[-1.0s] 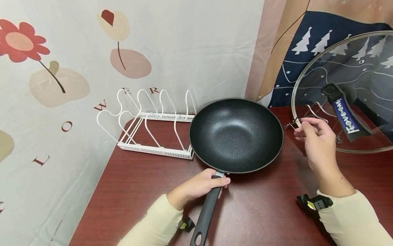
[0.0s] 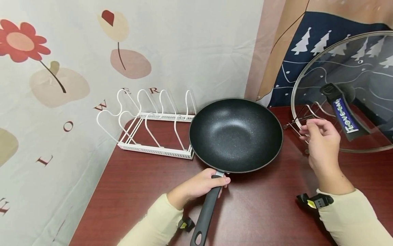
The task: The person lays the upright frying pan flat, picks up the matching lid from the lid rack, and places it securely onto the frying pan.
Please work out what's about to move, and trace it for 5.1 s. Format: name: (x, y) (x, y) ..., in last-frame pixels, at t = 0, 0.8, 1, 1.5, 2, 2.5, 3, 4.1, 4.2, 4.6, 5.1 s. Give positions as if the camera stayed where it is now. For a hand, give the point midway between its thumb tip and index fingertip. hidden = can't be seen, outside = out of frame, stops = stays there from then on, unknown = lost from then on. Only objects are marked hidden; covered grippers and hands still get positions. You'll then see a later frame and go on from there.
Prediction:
glass pan lid with black handle: (348, 92) (348, 92) (348, 92) (348, 92) (348, 92) (352, 93) (351, 93) (352, 94) (353, 93) (364, 83) (374, 65)
left hand: (221, 185) (221, 185) (221, 185) (221, 186) (220, 186) (222, 186) (221, 186) (220, 186) (219, 185) (208, 174) (214, 158)
right hand: (303, 121) (314, 110) (322, 108) (349, 106) (342, 109) (342, 112) (329, 108) (329, 105) (330, 104) (342, 97) (349, 85)

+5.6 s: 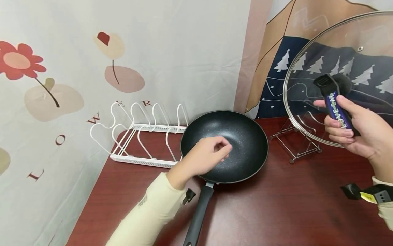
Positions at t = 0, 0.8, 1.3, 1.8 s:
glass pan lid with black handle: (341, 83) (344, 83) (346, 79) (349, 73)
left hand: (226, 150) (277, 98) (281, 99) (279, 96)
right hand: (323, 100) (325, 99) (326, 98) (329, 92)

